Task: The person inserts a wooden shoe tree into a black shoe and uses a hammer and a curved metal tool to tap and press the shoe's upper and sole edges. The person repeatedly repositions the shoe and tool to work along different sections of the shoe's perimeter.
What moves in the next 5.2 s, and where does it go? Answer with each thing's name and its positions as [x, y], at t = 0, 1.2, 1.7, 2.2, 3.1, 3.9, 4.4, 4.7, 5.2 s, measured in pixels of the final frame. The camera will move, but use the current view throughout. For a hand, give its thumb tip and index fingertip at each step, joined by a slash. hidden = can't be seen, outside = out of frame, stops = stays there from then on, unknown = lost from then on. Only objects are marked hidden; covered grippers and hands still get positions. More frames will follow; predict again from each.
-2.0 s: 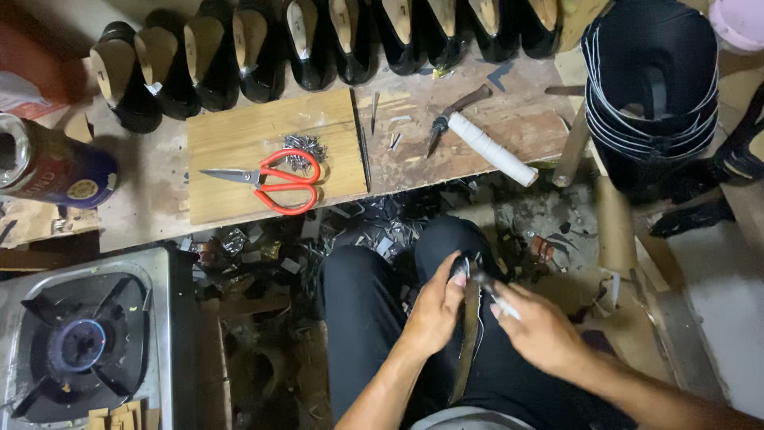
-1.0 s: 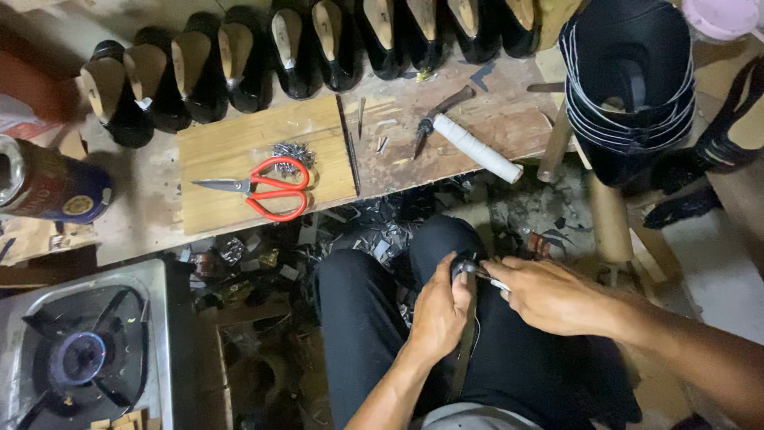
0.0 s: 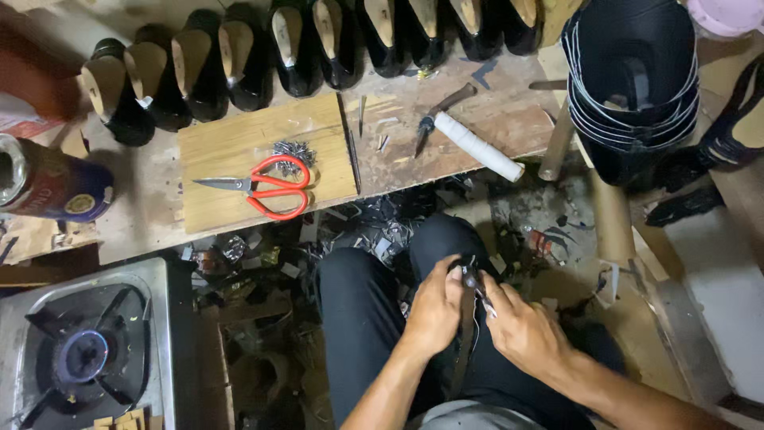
black shoe on wooden last: [463, 328] [469, 344] [450, 341] [440, 340] [434, 315] [434, 320] stops
metal lasting pincers with white-wrapped handles: [483, 301] [506, 308] [481, 322] [496, 353] [494, 382] stops
hammer with white-wrapped handle: [467, 140] [467, 140] [467, 140] [467, 140] [457, 124] [512, 270] [513, 299] [512, 328] [456, 286]
left hand: [454, 272]/[456, 258] [465, 304]/[459, 277] [442, 291]/[449, 281] [420, 296]/[424, 283] [399, 242]/[419, 237] [380, 247]/[424, 245] [372, 245]/[425, 239] stops
right hand: [489, 315]/[483, 271] [510, 325]/[510, 319] [484, 332]/[486, 327] [500, 367]/[490, 338] [450, 140]/[455, 110] [486, 297]/[487, 266] [462, 296]/[459, 286] [458, 309]/[451, 288] [455, 303]/[461, 287]

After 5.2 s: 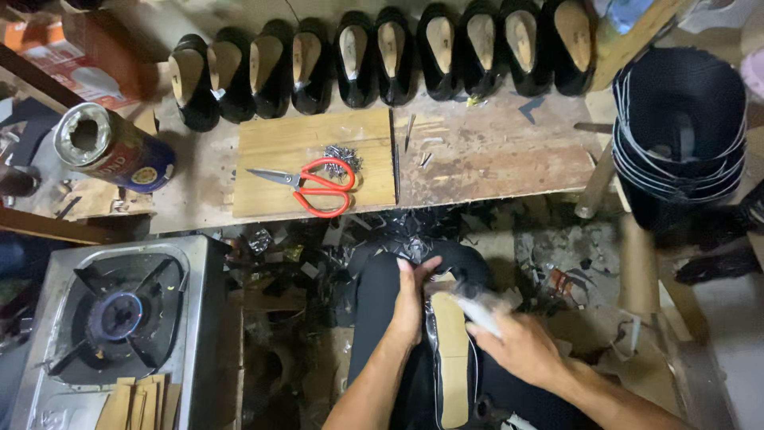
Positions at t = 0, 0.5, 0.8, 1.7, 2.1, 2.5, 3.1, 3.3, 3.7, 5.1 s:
black shoe on wooden last: [450, 349] [454, 356] [448, 352] [470, 357] [482, 359] [505, 368] [477, 343] [454, 316] [425, 299] [441, 319]
metal lasting pincers with white-wrapped handles: [506, 418] [506, 418] [506, 418] [635, 370] [544, 381] [571, 375] [532, 353] [509, 322] [455, 303] [479, 329]
hammer with white-wrapped handle: [480, 314] [515, 168] [525, 182] stops
left hand: [402, 261]/[450, 260] [451, 278]/[443, 279] [438, 290]/[436, 280] [477, 329]/[469, 302] [494, 352]/[483, 318] [515, 368]/[505, 330] [490, 345]/[473, 306] [470, 322]/[449, 273] [407, 289]/[414, 256] [431, 304]/[432, 276]
right hand: [476, 331]/[484, 317] [511, 187]/[516, 158] [484, 341]/[485, 326] [616, 377]/[577, 339] [544, 403]/[521, 393] [582, 395]/[563, 383] [532, 371]/[515, 322] [531, 344]/[494, 284] [471, 317]/[452, 270] [479, 347]/[468, 316]

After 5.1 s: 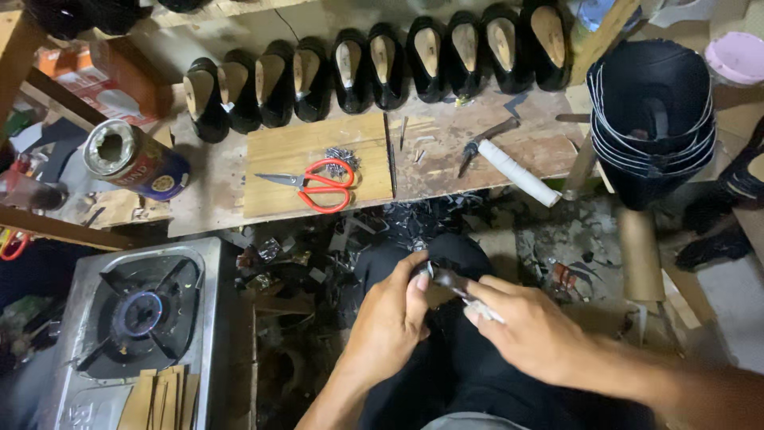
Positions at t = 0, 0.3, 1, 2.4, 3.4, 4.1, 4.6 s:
black shoe on wooden last: [434, 293] [446, 296] [436, 299] [432, 305] [444, 309] stops
metal lasting pincers with white-wrapped handles: [470, 301] [488, 297] [469, 307] [449, 319] [465, 322] [459, 340] [468, 348]
left hand: [423, 277]/[425, 256] [444, 297]/[434, 264] [424, 283]/[422, 257] [416, 294]/[415, 269] [430, 305]/[425, 277] [427, 313]/[423, 288] [432, 326]/[424, 292]
right hand: [473, 319]/[462, 292] [501, 315]/[472, 293] [470, 323]/[454, 299] [461, 338]/[445, 287] [488, 348]/[457, 293] [470, 358]/[454, 301] [473, 366]/[455, 324]

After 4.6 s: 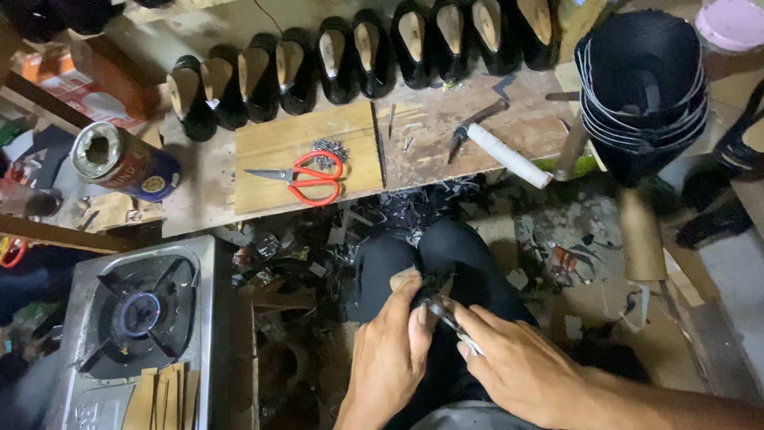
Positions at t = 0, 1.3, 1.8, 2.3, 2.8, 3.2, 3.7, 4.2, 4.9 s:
black shoe on wooden last: [431, 299] [421, 292] [420, 293] [422, 299] [422, 301] [421, 304] [420, 302] [418, 300] [414, 296]
metal lasting pincers with white-wrapped handles: [461, 333] [451, 327] [447, 329] [448, 341] [451, 347] [454, 352] [462, 345] [459, 352] [445, 345]
left hand: [422, 312]/[414, 279] [408, 309]/[407, 277] [406, 305]/[403, 275] [407, 313]/[403, 281] [402, 320]/[397, 287] [410, 333]/[402, 289] [407, 327]/[404, 289] [406, 331]/[404, 295] [398, 316]/[396, 290]
right hand: [466, 351]/[448, 311] [456, 341]/[437, 299] [452, 344]/[437, 301] [452, 353]/[442, 319] [447, 364]/[443, 349] [464, 356]/[447, 365] [455, 355]/[462, 364] [457, 366]/[451, 378] [438, 354]/[453, 370]

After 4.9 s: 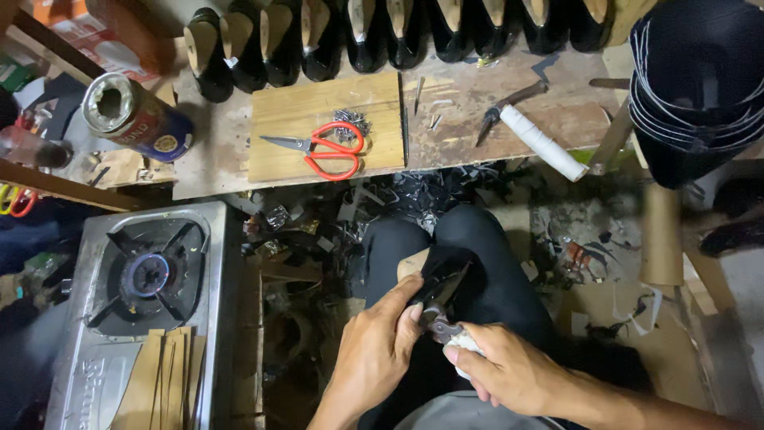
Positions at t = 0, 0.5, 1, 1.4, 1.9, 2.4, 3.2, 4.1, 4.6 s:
black shoe on wooden last: [434, 290] [419, 289] [412, 287] [447, 301] [453, 293] [454, 296] [458, 297] [460, 298] [452, 296]
metal lasting pincers with white-wrapped handles: [457, 340] [482, 319] [431, 331] [481, 362] stops
hammer with white-wrapped handle: [531, 136] [531, 136] [531, 136] [531, 136] [583, 131] [614, 293] [587, 277] [508, 238] [535, 125]
left hand: [417, 309]/[415, 281] [385, 290]/[394, 271] [367, 280]/[386, 271] [414, 235]/[440, 248] [435, 196]/[464, 227] [440, 198]/[467, 230] [437, 199]/[467, 229] [437, 195]/[469, 223] [424, 238]/[444, 228]
right hand: [453, 350]/[466, 367] [447, 325]/[438, 316] [432, 343]/[449, 341] [522, 186]/[537, 164] [566, 159]/[588, 126] [551, 301]/[578, 269] [527, 269]/[549, 245] [504, 255]/[519, 233] [526, 165]/[530, 134]

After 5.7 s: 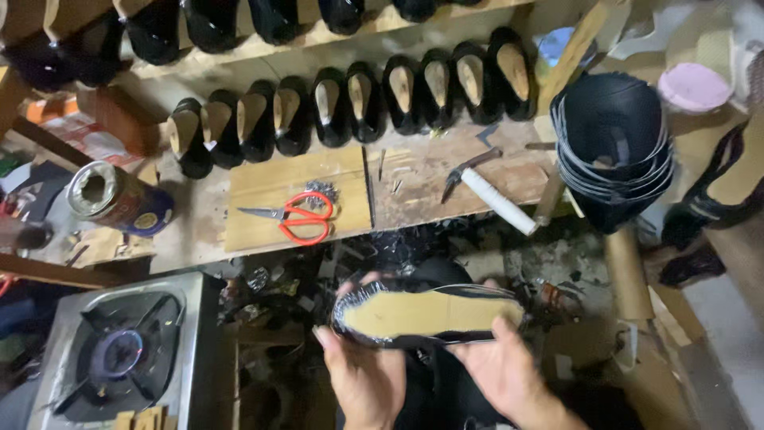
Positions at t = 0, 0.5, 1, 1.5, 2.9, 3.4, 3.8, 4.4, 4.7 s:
black shoe on wooden last: [427, 314] [443, 379] [441, 384] [417, 377] [414, 370] [401, 357] [414, 364] [423, 372] [427, 368]
metal lasting pincers with white-wrapped handles: [449, 410] [449, 410] [449, 410] outside [440, 325] [343, 178] [388, 188] [392, 193] [392, 193]
left hand: [318, 327]/[356, 287] [451, 386]/[433, 303] [453, 372]/[422, 300] [428, 354]/[388, 294] [417, 343]/[381, 292] [407, 345]/[371, 296] [417, 352]/[383, 295] [435, 377]/[394, 300] [429, 367]/[402, 303]
right hand: [498, 321]/[480, 286] [442, 367]/[436, 295] [456, 357]/[438, 319] outside/[484, 405] [430, 334]/[441, 330] [350, 180]/[341, 168] [384, 196]/[387, 168] [430, 363]/[419, 317] [423, 363]/[414, 321]

